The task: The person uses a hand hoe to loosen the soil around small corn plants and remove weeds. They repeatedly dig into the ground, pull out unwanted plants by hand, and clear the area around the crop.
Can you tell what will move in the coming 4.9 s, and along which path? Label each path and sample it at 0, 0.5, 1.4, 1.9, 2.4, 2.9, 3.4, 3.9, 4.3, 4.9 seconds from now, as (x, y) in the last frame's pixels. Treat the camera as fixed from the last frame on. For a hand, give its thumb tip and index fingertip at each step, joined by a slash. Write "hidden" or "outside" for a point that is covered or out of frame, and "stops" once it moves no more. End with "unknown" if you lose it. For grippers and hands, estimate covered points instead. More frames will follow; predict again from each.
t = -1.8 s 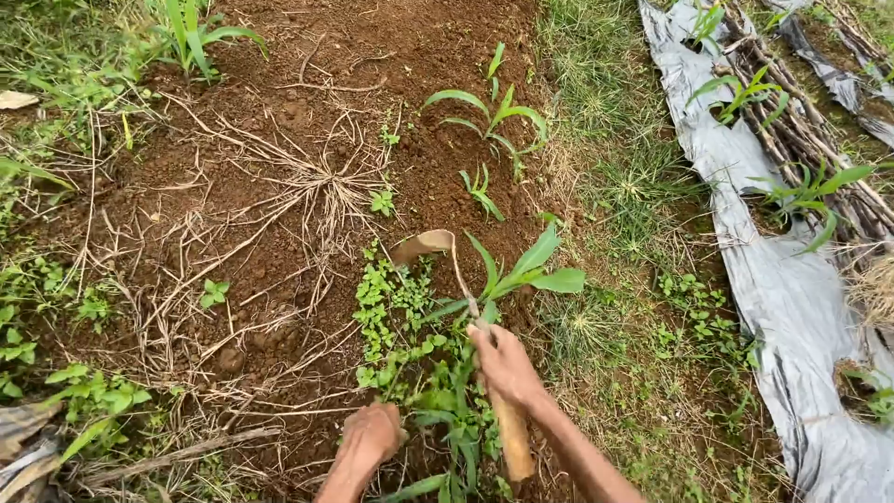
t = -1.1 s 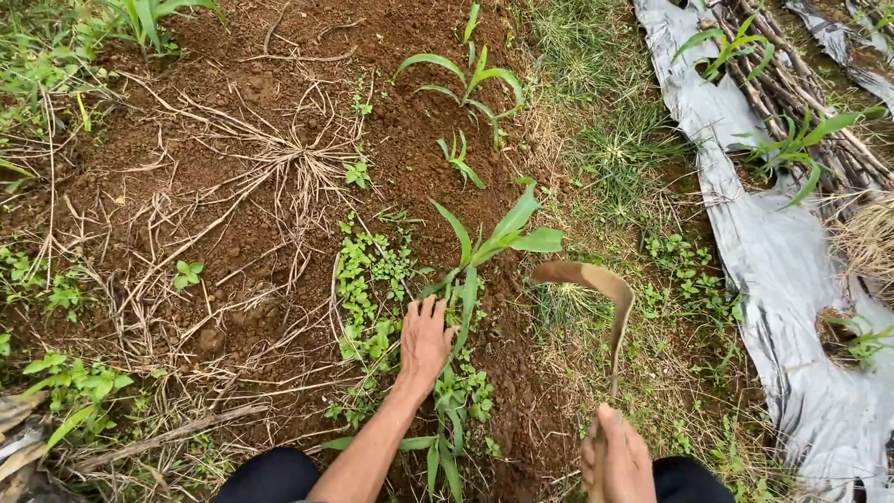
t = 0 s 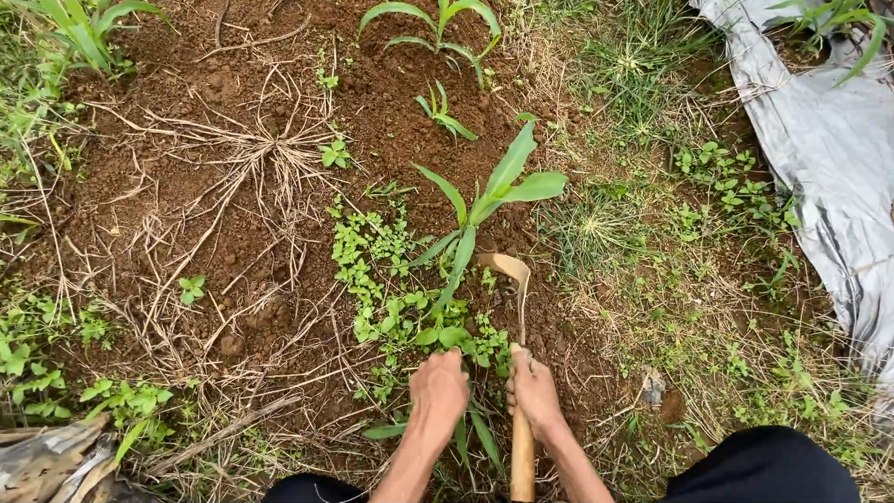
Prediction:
hand hoe with wooden handle: (521, 352) (508, 369) (540, 392) (548, 431) (544, 432) (448, 295) (424, 336) (462, 329) (505, 332) (545, 310)
left hand: (445, 368)/(454, 385) (478, 380)/(454, 394) (404, 361)/(405, 345) (432, 360)/(437, 352) (417, 356)/(424, 345) (386, 369)/(394, 351) (406, 362)/(406, 345) (443, 373)/(446, 357) (467, 389)/(468, 378) (389, 325)/(387, 312)
right hand: (514, 356)/(509, 377) (502, 372)/(497, 402) (539, 397)/(533, 422) (544, 435)/(550, 461) (541, 436)/(544, 467) (435, 300)/(435, 323) (419, 351)/(415, 364) (458, 343)/(467, 363) (509, 347)/(521, 365) (543, 321)/(567, 342)

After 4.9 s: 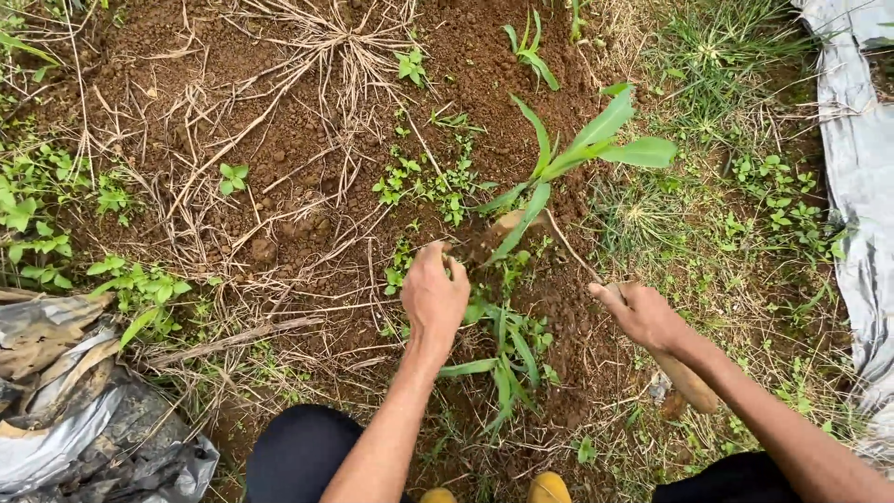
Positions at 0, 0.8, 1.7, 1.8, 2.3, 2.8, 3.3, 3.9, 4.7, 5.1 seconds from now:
hand hoe with wooden handle: (602, 285) (577, 238) (613, 233) (622, 237) (607, 249) (664, 260) (705, 285) (736, 267) (702, 270) (674, 275)
left hand: (450, 263)/(448, 250) (400, 360)/(381, 339) (493, 200)/(472, 172) (480, 168)/(438, 156) (308, 208)/(333, 233) (548, 243)/(512, 201) (533, 229)/(507, 214) (551, 246)/(541, 243) (551, 283)/(537, 302) (459, 301)/(462, 288)
right hand: (598, 296)/(617, 322) (572, 247)/(590, 273) (606, 237)/(610, 274) (619, 244)/(619, 277) (598, 256)/(600, 289) (660, 277)/(657, 306) (707, 298)/(710, 325) (730, 276)/(729, 302) (702, 284)/(707, 306) (679, 292)/(686, 311)

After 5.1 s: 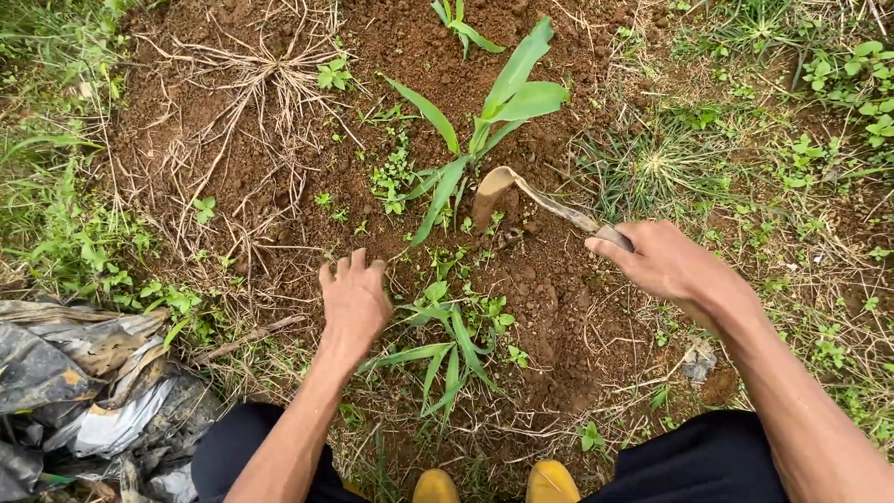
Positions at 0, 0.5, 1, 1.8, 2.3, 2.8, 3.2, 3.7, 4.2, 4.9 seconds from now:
hand hoe with wooden handle: (598, 231) (596, 246) (583, 250) (578, 256) (576, 259) (559, 261) (553, 258) (564, 279) (585, 265) (591, 264)
left hand: (369, 286)/(382, 274) (484, 340)/(498, 326) (540, 414)/(552, 378) (559, 423)/(563, 379) (422, 328)/(429, 315) (420, 325)/(416, 322) (392, 296)/(385, 319) (417, 300)/(424, 276) (288, 296)/(272, 278) (480, 267)/(467, 245)
right hand: (604, 250)/(620, 271) (597, 268)/(616, 289) (577, 267)/(616, 287) (572, 273)/(612, 289) (583, 281)/(600, 294) (569, 281)/(586, 294) (556, 273)/(576, 293) (566, 300)/(585, 316) (582, 284)/(606, 307) (586, 282)/(609, 309)

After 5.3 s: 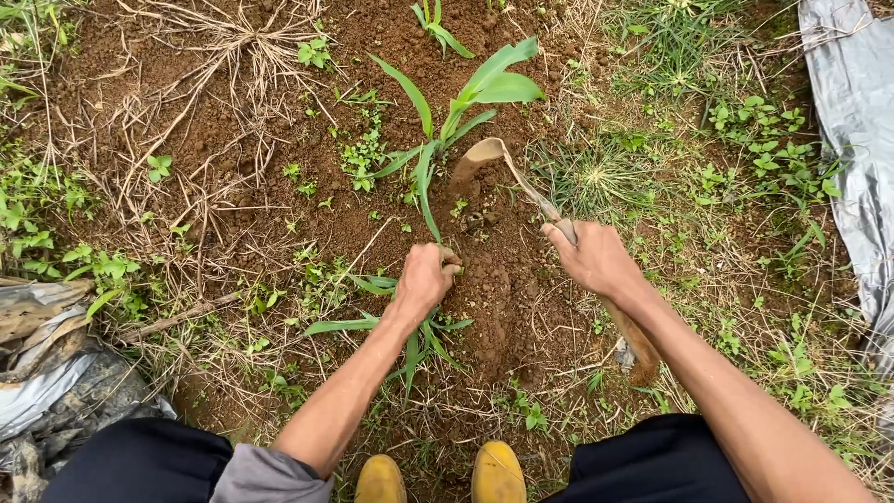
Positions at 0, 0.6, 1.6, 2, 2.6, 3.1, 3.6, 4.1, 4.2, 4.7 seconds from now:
hand hoe with wooden handle: (559, 222) (562, 229) (581, 214) (585, 211) (568, 231) (585, 228) (610, 212) (612, 203) stops
left hand: (456, 276)/(457, 272) (458, 263)/(469, 269) (450, 220)/(457, 220) (513, 268)/(526, 259) (511, 307)/(503, 266) (506, 278)/(502, 261) (514, 210)/(511, 204) (556, 264)/(554, 278) (549, 258)/(556, 272) (502, 195)/(503, 191)
right hand: (554, 236)/(571, 264) (556, 243)/(577, 267) (573, 227)/(584, 252) (575, 228)/(581, 252) (559, 240)/(559, 257) (580, 243)/(577, 251) (601, 225)/(604, 245) (605, 210)/(603, 234) stops

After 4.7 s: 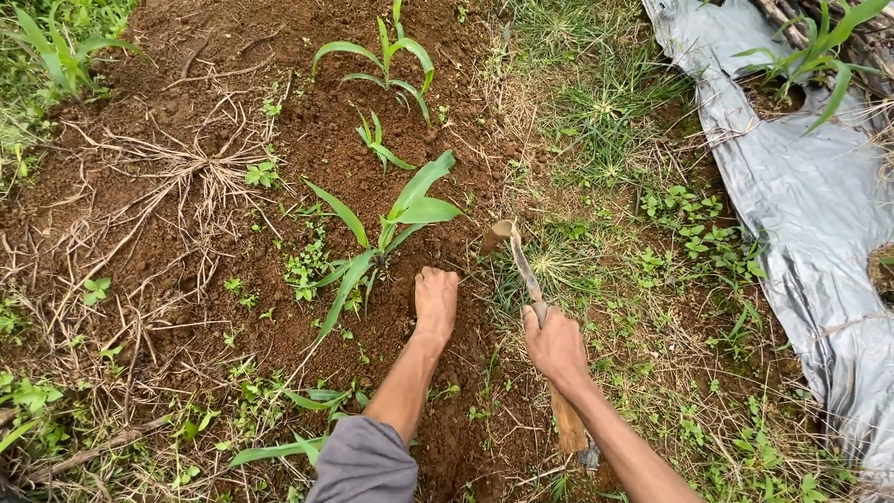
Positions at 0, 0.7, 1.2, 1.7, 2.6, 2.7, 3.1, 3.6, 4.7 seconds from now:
hand hoe with wooden handle: (539, 305) (522, 311) (559, 323) (523, 340) (474, 382) (461, 376) (439, 345) (462, 332) (470, 350)
left hand: (438, 295)/(440, 290) (469, 422)/(479, 407) (397, 467)/(413, 458) outside (257, 266)/(262, 282) (270, 270)/(268, 288) (335, 305)/(344, 291) (336, 300)/(329, 285) (320, 306)/(323, 307)
right hand: (528, 313)/(532, 335) (518, 314)/(523, 338) (558, 332)/(562, 355) (512, 351)/(526, 381) (466, 388)/(465, 425) (452, 384)/(454, 420) (437, 358)/(430, 380) (456, 343)/(449, 362) (467, 370)/(462, 391)

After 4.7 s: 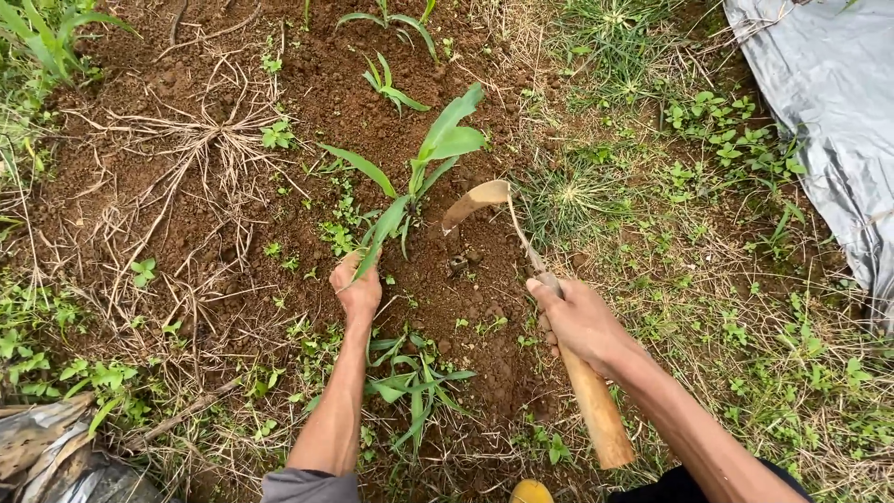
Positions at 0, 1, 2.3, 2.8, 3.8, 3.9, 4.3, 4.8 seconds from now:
hand hoe with wooden handle: (542, 274) (506, 306) (367, 269) (391, 259) (380, 260) (370, 269) (388, 284) (393, 283)
left hand: (368, 261)/(371, 262) (354, 249)/(335, 209) (284, 261)/(298, 245) (305, 255)/(316, 230) (277, 258)/(288, 227) (277, 258)/(286, 226) (324, 266)/(321, 247) (343, 281)/(339, 260)
right hand: (542, 293)/(539, 314) (499, 322)/(516, 350) (356, 282)/(360, 295) (380, 274)/(390, 284) (365, 279)/(378, 291) (360, 286)/(369, 299) (378, 303)/(388, 317) (390, 303)/(400, 321)

